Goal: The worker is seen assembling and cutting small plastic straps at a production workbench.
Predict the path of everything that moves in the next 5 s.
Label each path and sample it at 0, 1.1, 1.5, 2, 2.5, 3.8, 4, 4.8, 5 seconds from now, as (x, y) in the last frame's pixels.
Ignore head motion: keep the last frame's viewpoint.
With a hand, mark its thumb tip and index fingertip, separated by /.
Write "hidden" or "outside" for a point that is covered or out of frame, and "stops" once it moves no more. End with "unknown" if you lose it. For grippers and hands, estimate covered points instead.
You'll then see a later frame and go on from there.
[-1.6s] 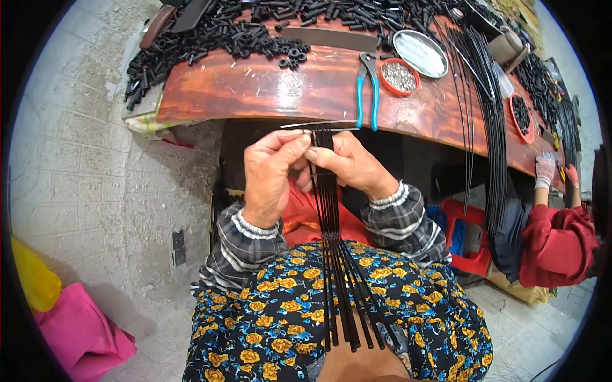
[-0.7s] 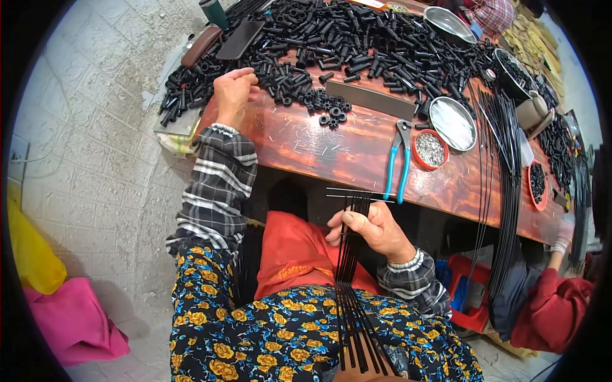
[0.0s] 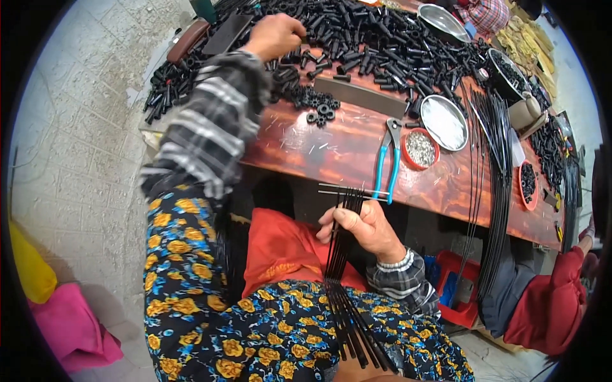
black plastic flanged runner sleeve: hidden (246, 77) (282, 161) (293, 168) (288, 172) (293, 170) (294, 171) (297, 174) (297, 175)
black plastic notched hub tube: hidden hidden (307, 167) (318, 169) (322, 169) (328, 169) (329, 169) (327, 165) (329, 162)
left hand: (297, 40)/(300, 33) (254, 77)/(253, 78) (303, 152)/(308, 142) (316, 163)/(320, 146) (315, 168)/(324, 149) (318, 173)/(324, 149) (320, 175)/(326, 150) (326, 172)/(326, 164) (326, 170)/(325, 162)
right hand: (336, 213)/(325, 222) (328, 221)/(319, 231) (328, 207)/(317, 219) (329, 210)/(316, 218) (331, 210)/(317, 216) (332, 205)/(320, 216) (331, 204)/(321, 216) (325, 197)/(318, 199) (336, 191)/(330, 196)

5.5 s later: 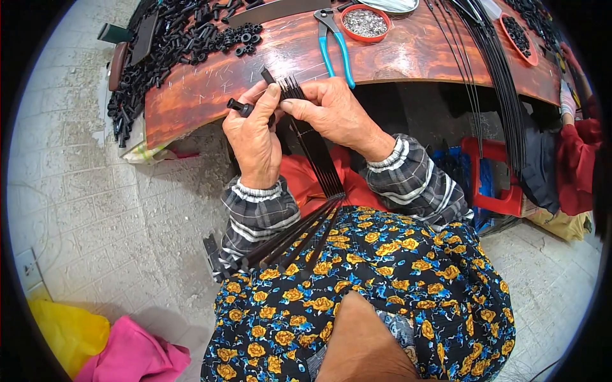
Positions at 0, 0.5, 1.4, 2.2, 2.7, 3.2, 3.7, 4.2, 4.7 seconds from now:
black plastic flanged runner sleeve: (246, 110) (246, 117) (241, 122) (245, 126) (238, 128) (238, 128) (240, 128) (246, 122) (249, 122)
black plastic notched hub tube: (270, 80) (268, 85) (264, 91) (265, 94) (259, 95) (259, 95) (260, 94) (269, 89) (275, 89)
left hand: (270, 89)/(266, 81) (265, 93)/(262, 84) (252, 101)/(256, 84) (253, 101)/(250, 80) (248, 105)/(244, 83) (243, 105)/(243, 82) (249, 107)/(246, 82) (254, 99)/(248, 78) (270, 110)/(261, 79)
right hand: (288, 106)/(286, 113) (285, 108)/(290, 122) (281, 112)/(300, 126) (285, 110)/(294, 127) (280, 111)/(296, 126) (280, 110)/(293, 124) (279, 111)/(289, 125) (281, 107)/(272, 93) (282, 107)/(267, 97)

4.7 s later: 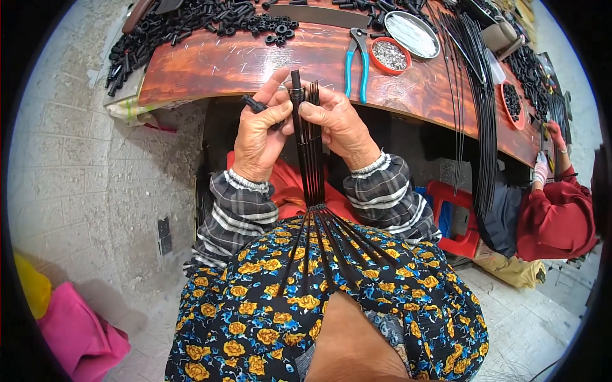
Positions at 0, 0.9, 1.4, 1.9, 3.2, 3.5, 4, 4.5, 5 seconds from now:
black plastic flanged runner sleeve: (259, 108) (290, 52) (297, 60) (291, 59) (292, 68) (291, 67) (292, 68) (290, 69) (304, 68)
left hand: (286, 103)/(283, 72) (292, 48)/(303, 40) (295, 57)/(307, 50) (289, 54)/(300, 49) (292, 95)/(305, 55) (292, 95)/(305, 58) (294, 89)/(306, 54) (286, 101)/(297, 55) (291, 96)/(306, 49)
right hand: (302, 103)/(285, 91) (307, 102)/(297, 107) (300, 102)/(290, 104) (302, 103)/(293, 109) (304, 98)/(295, 103) (306, 98)/(295, 102) (307, 98)/(292, 98) (302, 101)/(289, 98) (312, 100)/(297, 99)

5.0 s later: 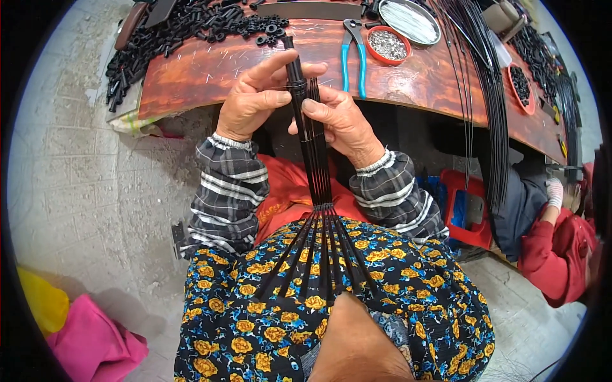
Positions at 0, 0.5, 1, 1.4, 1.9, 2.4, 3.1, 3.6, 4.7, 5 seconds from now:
bundle of black umbrella ribs: (320, 195) (320, 198) (319, 176) (294, 138) (289, 148) (288, 143) stops
black plastic flanged runner sleeve: (294, 67) (296, 70) (293, 59) (271, 54) (251, 62) (255, 64) (256, 63) (246, 61) (247, 52) (248, 60)
left hand: (284, 98)/(293, 47) (289, 99)/(303, 53) (243, 186)/(248, 57) (270, 89)/(261, 76) (266, 83)/(256, 72) (260, 86)/(260, 74) (261, 83)/(257, 71) (252, 73)/(253, 66) (257, 68)/(259, 61) (250, 75)/(254, 69)
right hand: (305, 100)/(292, 100) (307, 102)/(294, 102) (305, 100)/(292, 92) (279, 92)/(270, 86) (272, 110)/(270, 81) (285, 103)/(290, 113) (281, 96)/(283, 106) (272, 98)/(274, 105) (270, 91)/(275, 102) (271, 104)/(274, 107)

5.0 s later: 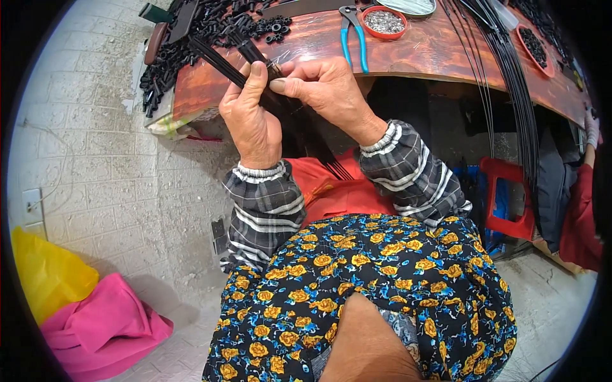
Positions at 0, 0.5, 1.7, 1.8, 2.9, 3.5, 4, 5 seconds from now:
bundle of black umbrella ribs: (295, 122) (286, 128) (278, 123) (278, 124) (285, 127) (280, 120) (279, 116) (263, 116)
black plastic flanged runner sleeve: (251, 53) (243, 62) (241, 67) (240, 67) (248, 74) (248, 73) (247, 70) (234, 79)
left hand: (254, 66)/(259, 61) (239, 78)/(257, 68) (234, 80)/(253, 73) (233, 80)/(253, 73) (235, 93)/(273, 76) (235, 87)/(260, 62) (236, 89)/(262, 61) (224, 94)/(258, 72)
right hand: (276, 87)/(282, 90) (268, 97)/(273, 96) (263, 96)/(281, 99) (262, 96)/(280, 99) (275, 106)/(258, 78) (277, 88)/(285, 92) (282, 84)/(283, 77) (386, 96)/(372, 78)

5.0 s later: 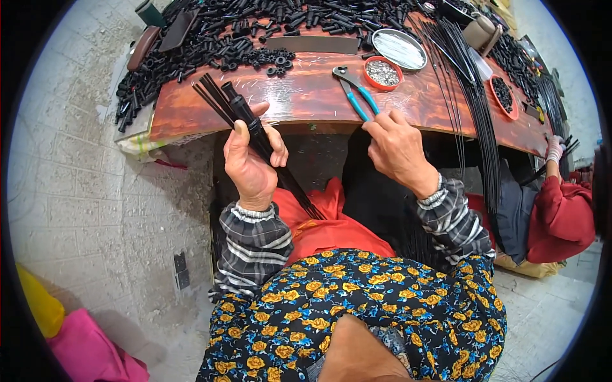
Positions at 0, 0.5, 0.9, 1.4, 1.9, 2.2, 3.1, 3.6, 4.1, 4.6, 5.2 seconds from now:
bundle of black umbrella ribs: (266, 153) (267, 148) (271, 148) (285, 142) (304, 151) (297, 148) (306, 148) (304, 143) (300, 142) stops
blue-handled cutting pliers: (354, 92) (347, 98) (333, 139) (331, 125) (360, 148) (353, 126) (365, 134) (358, 139) (350, 134) (350, 135) (347, 128)
black plastic flanged runner sleeve: (241, 108) (243, 107) (247, 101) (266, 99) (289, 109) (283, 105) (300, 108) (293, 104) (287, 102) (283, 106) (279, 99)
left hand: (230, 123)/(265, 104) (228, 119)/(271, 102) (236, 103)/(287, 100) (248, 102)/(302, 106) (315, 129)/(320, 114) (317, 130)/(318, 111) (336, 144)/(332, 122) (253, 112)/(331, 117) (251, 102)/(330, 118) (252, 105)/(328, 116) (253, 99)/(319, 102)
right hand: (376, 142)/(367, 125) (368, 120)/(371, 97) (349, 156)/(338, 132) (348, 127)/(341, 101) (379, 186)/(361, 173) (371, 140)/(368, 121) (387, 138)/(381, 113) (390, 173)/(383, 165) (380, 142)/(377, 122) (378, 146)/(383, 136) (374, 136)/(378, 131)

